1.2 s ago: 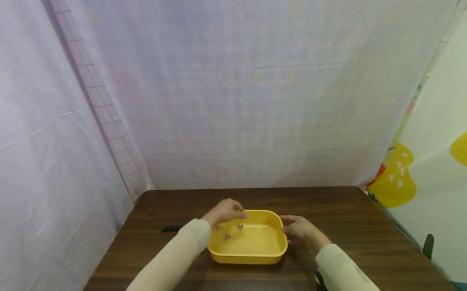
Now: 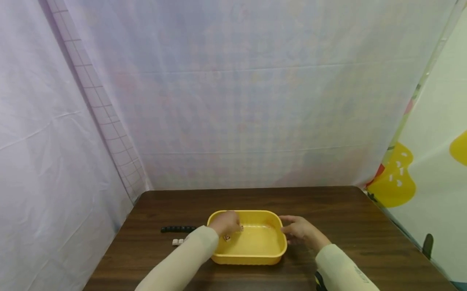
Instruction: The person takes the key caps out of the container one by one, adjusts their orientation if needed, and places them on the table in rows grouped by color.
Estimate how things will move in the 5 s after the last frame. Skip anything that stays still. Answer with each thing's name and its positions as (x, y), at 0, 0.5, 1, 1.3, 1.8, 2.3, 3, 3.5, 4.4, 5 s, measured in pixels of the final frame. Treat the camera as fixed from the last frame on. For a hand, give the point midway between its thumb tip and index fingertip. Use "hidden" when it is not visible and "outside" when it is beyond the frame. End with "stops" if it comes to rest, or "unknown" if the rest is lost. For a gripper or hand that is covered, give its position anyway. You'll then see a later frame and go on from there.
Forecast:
white key cap: (241, 226) (244, 230) (245, 232) (244, 231) (241, 228) (231, 222) (200, 218) (170, 231) (169, 241) (169, 242)
left hand: (245, 227) (249, 230) (250, 234) (250, 232) (247, 227) (238, 221) (208, 217) (179, 229) (176, 240) (177, 241)

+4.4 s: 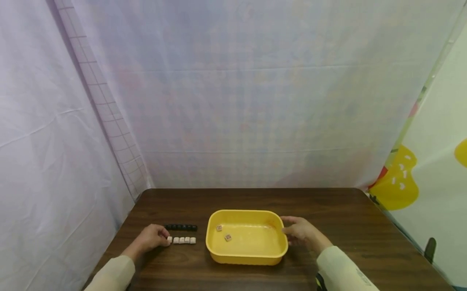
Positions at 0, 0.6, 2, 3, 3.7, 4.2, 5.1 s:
white key cap: (228, 238) (228, 238) (228, 238) (228, 238) (228, 238) (229, 236) (230, 224)
left hand: (177, 239) (178, 240) (207, 210) (235, 227) (237, 233) (234, 237) (240, 225)

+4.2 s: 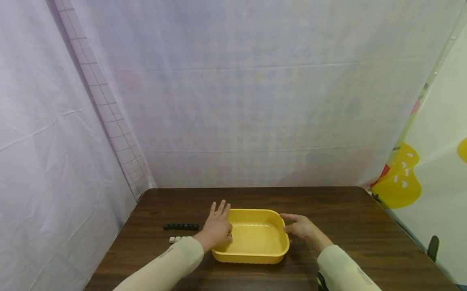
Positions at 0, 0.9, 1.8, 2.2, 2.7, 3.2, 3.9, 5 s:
white key cap: (230, 235) (231, 223) (231, 221) (229, 218) (227, 217) (225, 215) (207, 213) (166, 238)
left hand: (236, 236) (241, 223) (240, 222) (239, 218) (238, 215) (236, 214) (217, 212) (174, 237)

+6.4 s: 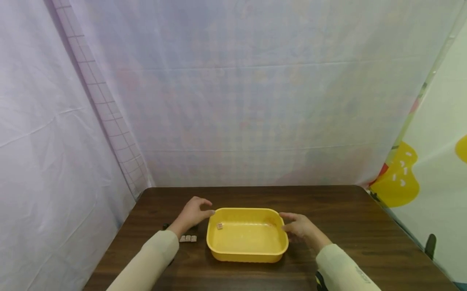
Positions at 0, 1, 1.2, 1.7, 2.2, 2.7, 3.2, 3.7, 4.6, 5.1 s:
white key cap: (220, 226) (220, 226) (220, 227) (222, 224) (223, 212) (221, 207) (201, 206) (170, 216) (162, 236) (162, 237)
left hand: (221, 207) (228, 226) (228, 228) (231, 223) (234, 211) (232, 204) (211, 203) (181, 215) (172, 234) (174, 236)

